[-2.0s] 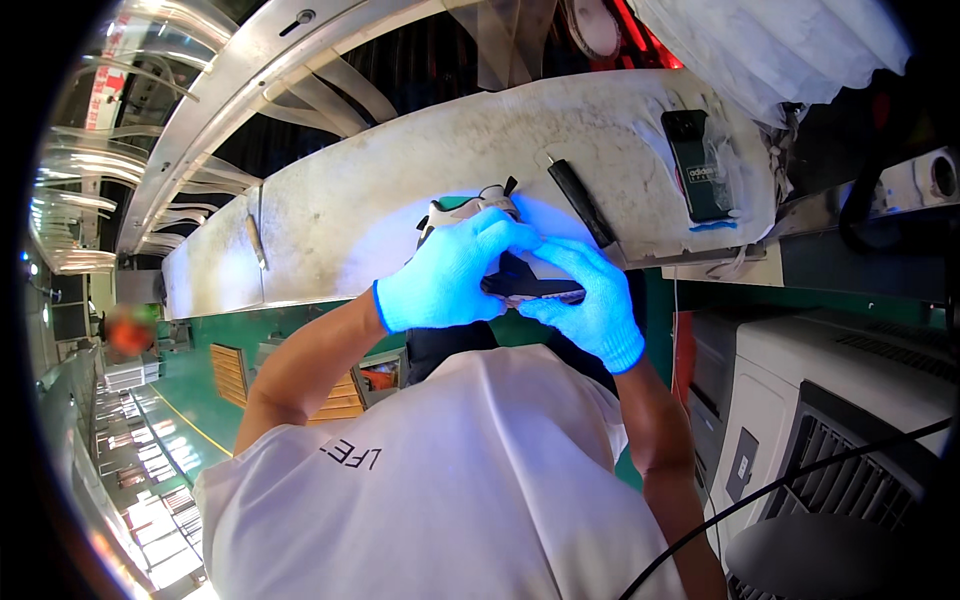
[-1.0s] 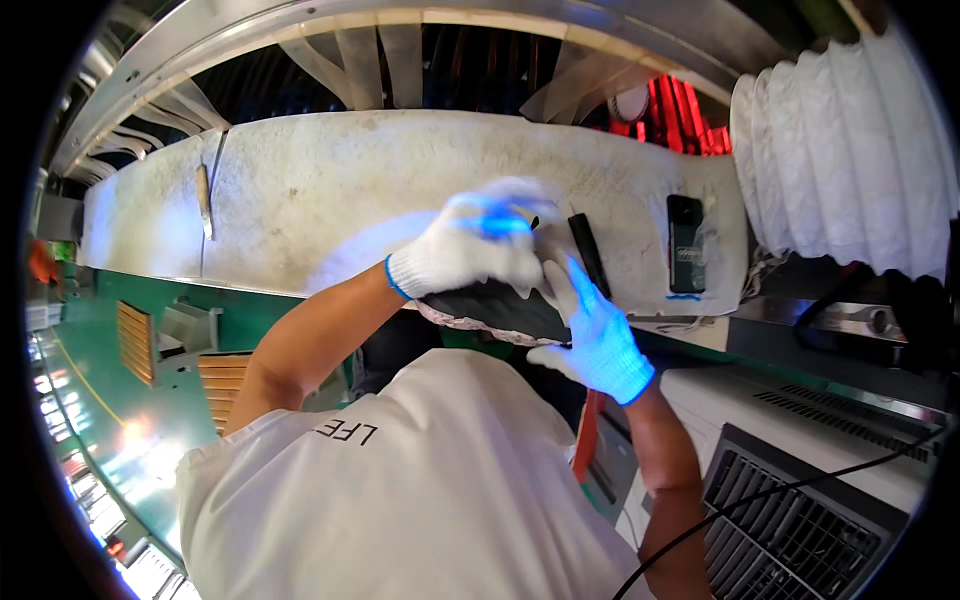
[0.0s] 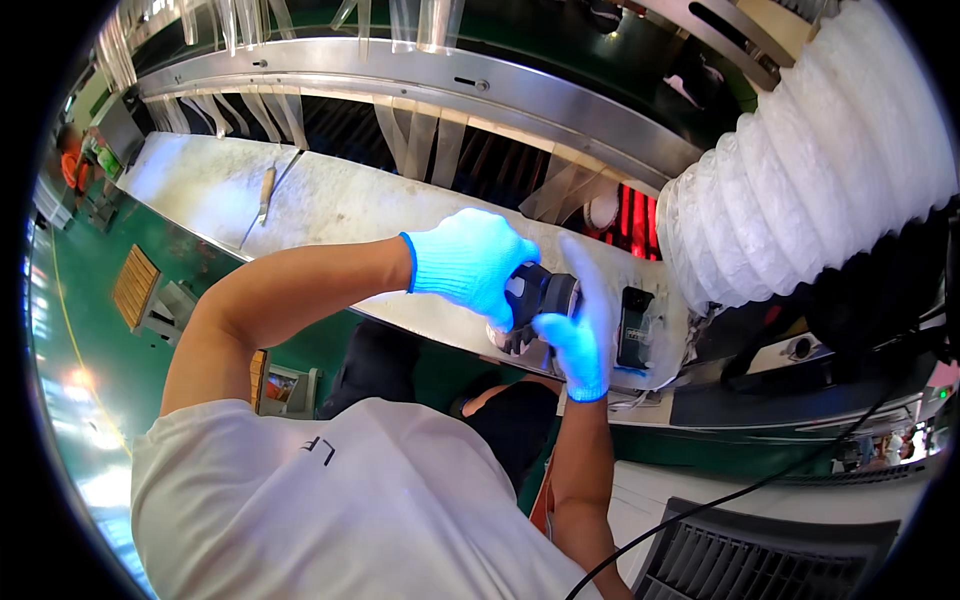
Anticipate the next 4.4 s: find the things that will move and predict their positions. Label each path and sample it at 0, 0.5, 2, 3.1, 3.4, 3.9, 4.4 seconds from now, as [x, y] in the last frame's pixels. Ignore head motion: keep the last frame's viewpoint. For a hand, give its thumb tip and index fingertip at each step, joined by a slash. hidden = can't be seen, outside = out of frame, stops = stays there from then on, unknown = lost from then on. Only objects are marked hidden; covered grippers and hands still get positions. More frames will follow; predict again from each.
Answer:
grey and black sneaker on a green last: [535, 300] [539, 310] [532, 313] [520, 357] [502, 339] [449, 316] [453, 311]
black-handled knife: [555, 323] [555, 323] [555, 323] [555, 323] [555, 323] [550, 306] [516, 298]
left hand: [501, 322]/[520, 271] [506, 327]/[525, 277] [504, 335]/[529, 280] [505, 407]/[523, 359] [472, 373]/[496, 285] [417, 365]/[443, 267] [430, 366]/[464, 266]
right hand: [546, 307]/[563, 260] [546, 331]/[568, 292] [529, 372]/[564, 277] [559, 387]/[561, 354] [504, 391]/[549, 347] [532, 304]/[554, 292] [568, 259]/[533, 267]

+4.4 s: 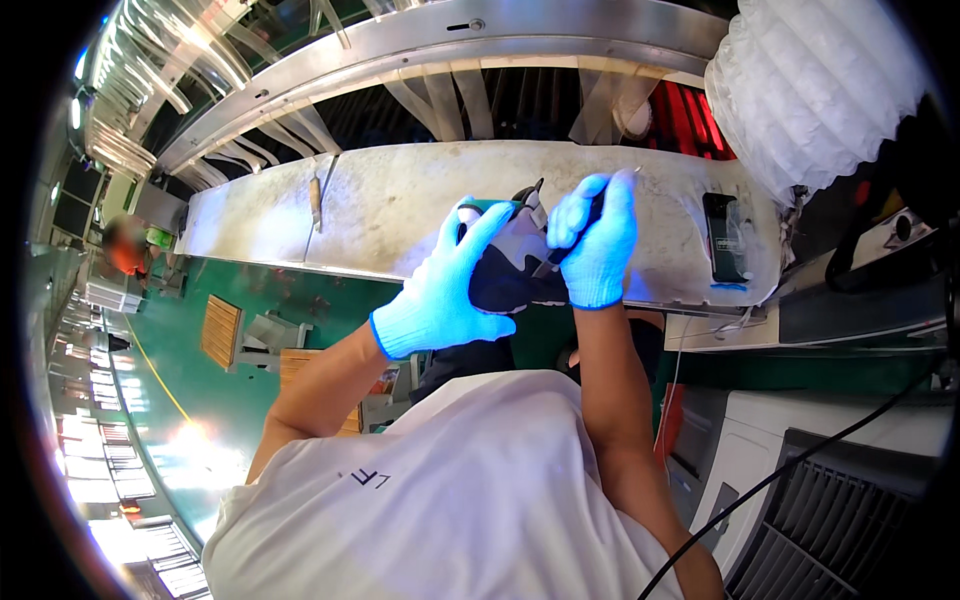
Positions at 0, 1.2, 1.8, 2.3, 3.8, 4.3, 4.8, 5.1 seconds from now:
grey and black sneaker on a green last: [513, 258] [494, 261] [493, 254] [503, 250] [509, 258] [516, 253] [501, 261] [508, 257]
black-handled knife: [579, 228] [563, 235] [555, 242] [582, 229] [582, 252] [579, 229] [555, 218] [576, 224]
left hand: [504, 323]/[510, 208] [490, 320]/[479, 226] [488, 295]/[460, 202] [502, 279]/[464, 204] [483, 282]/[484, 218] [509, 300]/[513, 239] [514, 301]/[511, 237] [513, 301]/[505, 244]
right hand: [620, 171]/[586, 190] [582, 192]/[559, 221] [595, 208]/[560, 230] [592, 187]/[583, 210] [541, 232]/[555, 246] [594, 183]/[587, 200] [582, 173]/[558, 198] [605, 183]/[582, 206]

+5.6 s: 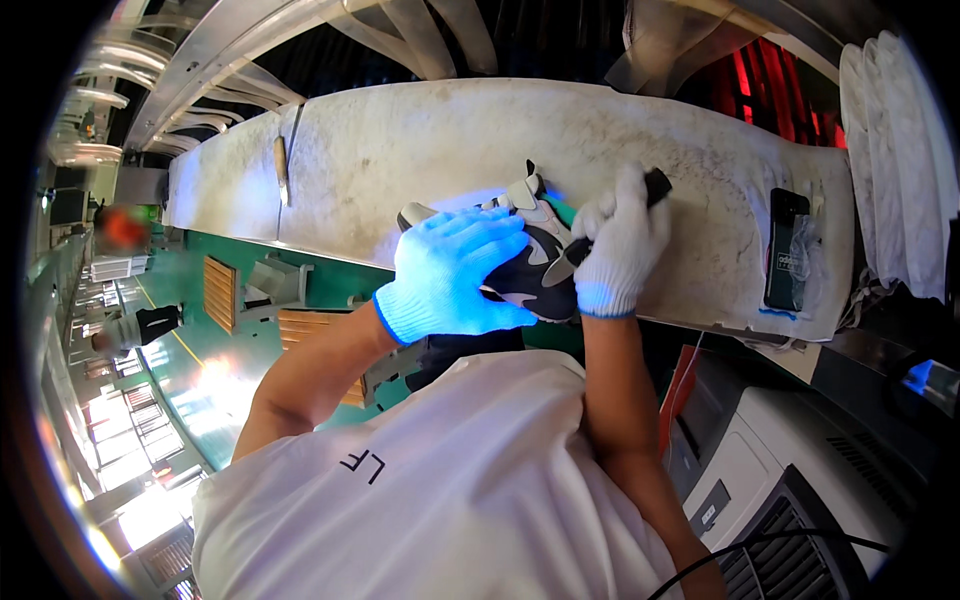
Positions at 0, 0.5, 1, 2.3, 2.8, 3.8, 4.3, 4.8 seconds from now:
grey and black sneaker on a green last: [513, 252] [493, 240] [516, 252] [512, 252] [493, 291] [509, 302] [524, 211] [549, 183]
black-handled knife: [607, 226] [589, 214] [600, 274] [595, 259] [603, 252] [528, 213] [654, 211] [660, 273]
left hand: [532, 306]/[516, 238] [508, 313]/[478, 242] [517, 303]/[460, 192] [521, 297]/[478, 200] [509, 320]/[473, 261] [530, 318]/[500, 264] [527, 243]/[476, 137] [544, 234]/[558, 170]
right hand: [631, 161]/[618, 184] [538, 236]/[557, 183] [547, 306]/[571, 229] [603, 198]/[584, 219] [591, 196]/[577, 215] [503, 227]/[522, 229] [653, 143]/[651, 170] [657, 217]/[660, 227]

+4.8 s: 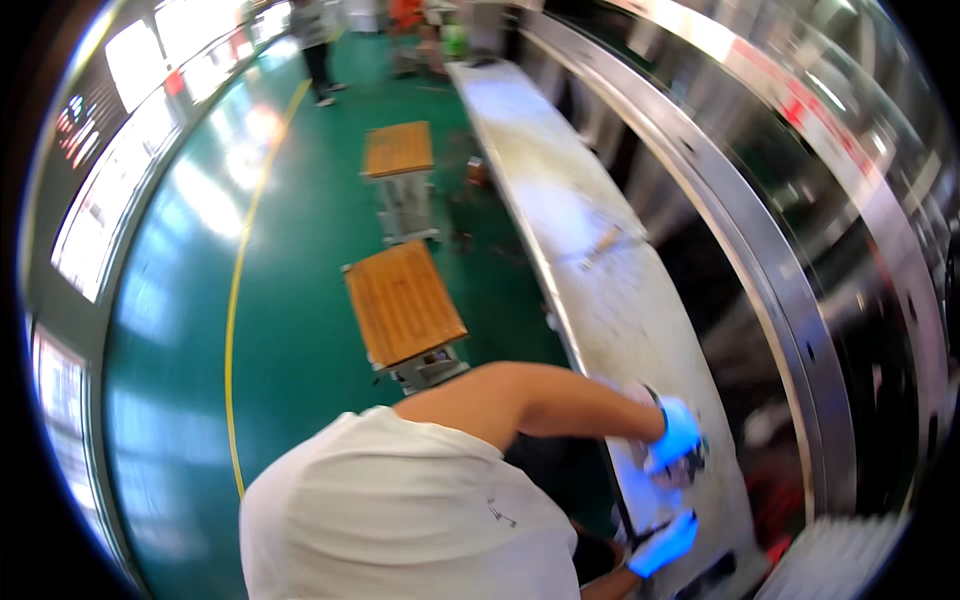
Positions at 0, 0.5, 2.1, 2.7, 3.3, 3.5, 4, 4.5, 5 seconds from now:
black-handled knife: [654, 532] [662, 506] [677, 531] stops
grey sneaker upper on a green last: [763, 424] [763, 424] [763, 424] [763, 424] [756, 421] [754, 420] [744, 415] [650, 439] [654, 439]
black and pink shoe sole: hidden hidden hidden hidden hidden hidden [875, 345] [825, 408] [658, 494]
left hand: [644, 463]/[677, 445] [644, 451]/[693, 408] [636, 401]/[643, 373] [638, 403]/[639, 384] [748, 423]/[757, 391] [750, 419]/[749, 399] [720, 408]/[718, 428] [611, 475]/[622, 471] [582, 471]/[616, 462]
right hand: [686, 509]/[674, 514] [647, 485]/[647, 486] [921, 400]/[930, 399] [891, 314]/[901, 318] [867, 361]/[873, 361] [858, 349]/[864, 352] [857, 344]/[860, 355] [778, 459]/[798, 447] [603, 522]/[633, 519]

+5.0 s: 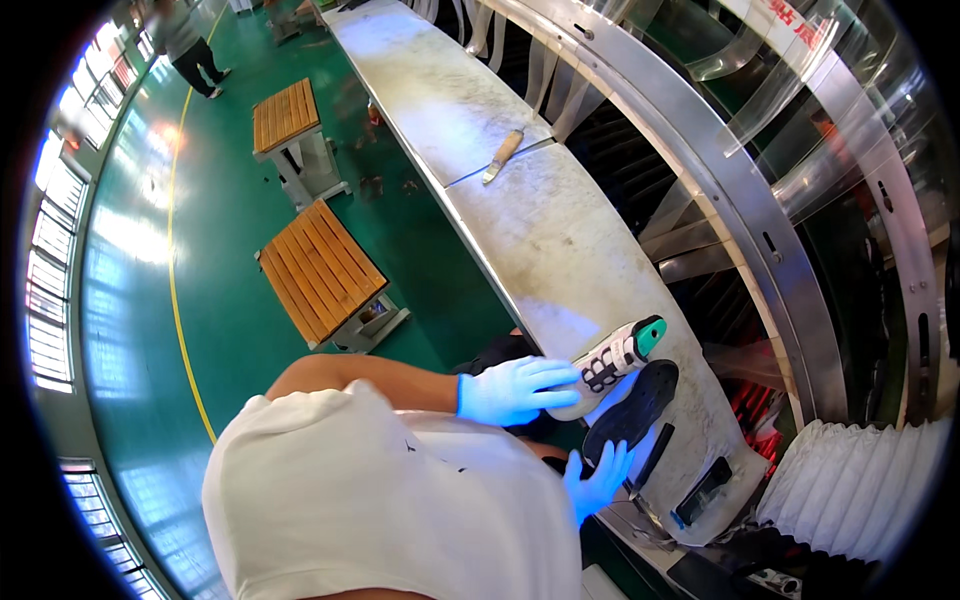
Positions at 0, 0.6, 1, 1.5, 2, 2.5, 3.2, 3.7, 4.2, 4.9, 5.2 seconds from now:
grey sneaker upper on a green last: [607, 364] [637, 409] [640, 420] [624, 434] [626, 431] [630, 422] [645, 430] [639, 424] [628, 414] [631, 394] [636, 396]
black and pink shoe sole: [630, 414] [602, 469] [607, 477] [588, 483] [591, 482] [589, 483] [581, 463] [583, 441] [578, 428] [582, 403] [586, 405]
left hand: [540, 407]/[572, 394] [630, 438]/[656, 400] [598, 450]/[615, 457] [585, 495]/[576, 469] [590, 490]/[574, 466] [578, 474]/[604, 448] [573, 459]/[596, 429] [576, 444]/[602, 411] [587, 429]/[599, 387] [581, 414]/[606, 377] [587, 409]/[610, 371]
right hand: [580, 453]/[610, 445] [624, 477]/[645, 463] [618, 482]/[639, 471] [577, 484]/[602, 486] [582, 479]/[607, 488] [569, 464]/[635, 463] [559, 443]/[636, 430] [560, 418]/[622, 417] [546, 421]/[613, 420] [551, 400]/[624, 392] [552, 406]/[620, 401]

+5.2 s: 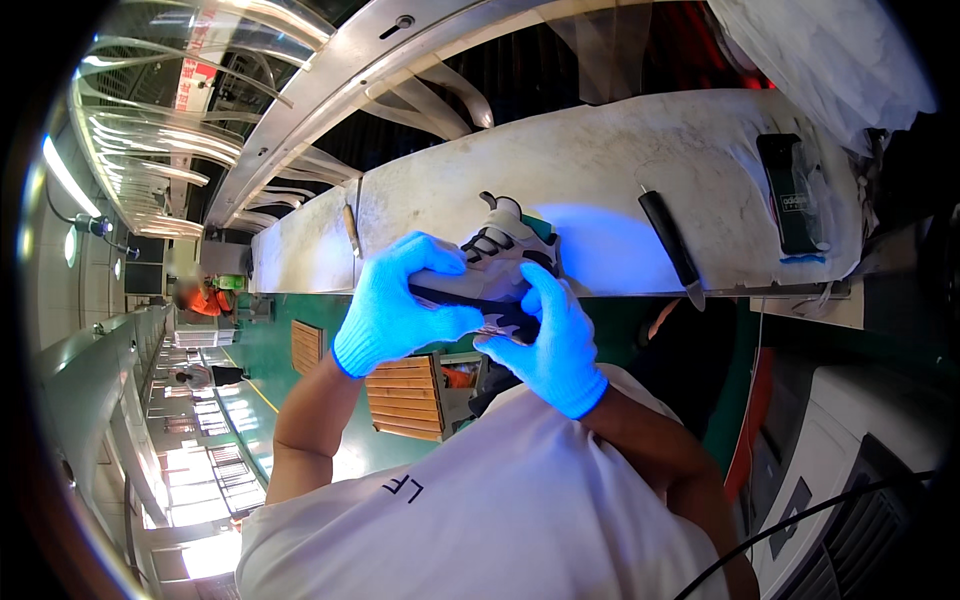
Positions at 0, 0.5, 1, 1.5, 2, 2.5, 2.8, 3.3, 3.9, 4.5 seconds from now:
grey sneaker upper on a green last: [492, 262] [490, 260] [484, 257] [492, 257] [493, 251] [498, 245] [495, 236] [559, 236] [589, 279] [485, 316]
black and pink shoe sole: [487, 313] [482, 307] [466, 303] [481, 299] [482, 291] [477, 290] [469, 285] [584, 280] [600, 334] [471, 384]
left hand: [474, 321]/[455, 276] [466, 327]/[451, 275] [474, 302]/[453, 269] [466, 318]/[468, 253] [459, 318]/[469, 255] [501, 295]/[467, 250] [512, 289]/[483, 255] [482, 335]/[517, 277] [595, 360]/[582, 322] [496, 407]/[468, 381]
right hand: [481, 340]/[525, 268] [484, 327]/[519, 258] [466, 322]/[483, 255] [490, 320]/[509, 254] [494, 312]/[518, 247] [480, 305]/[500, 247] [487, 303]/[507, 237] [575, 320]/[607, 256] [556, 357]/[610, 254] [449, 408]/[464, 345]

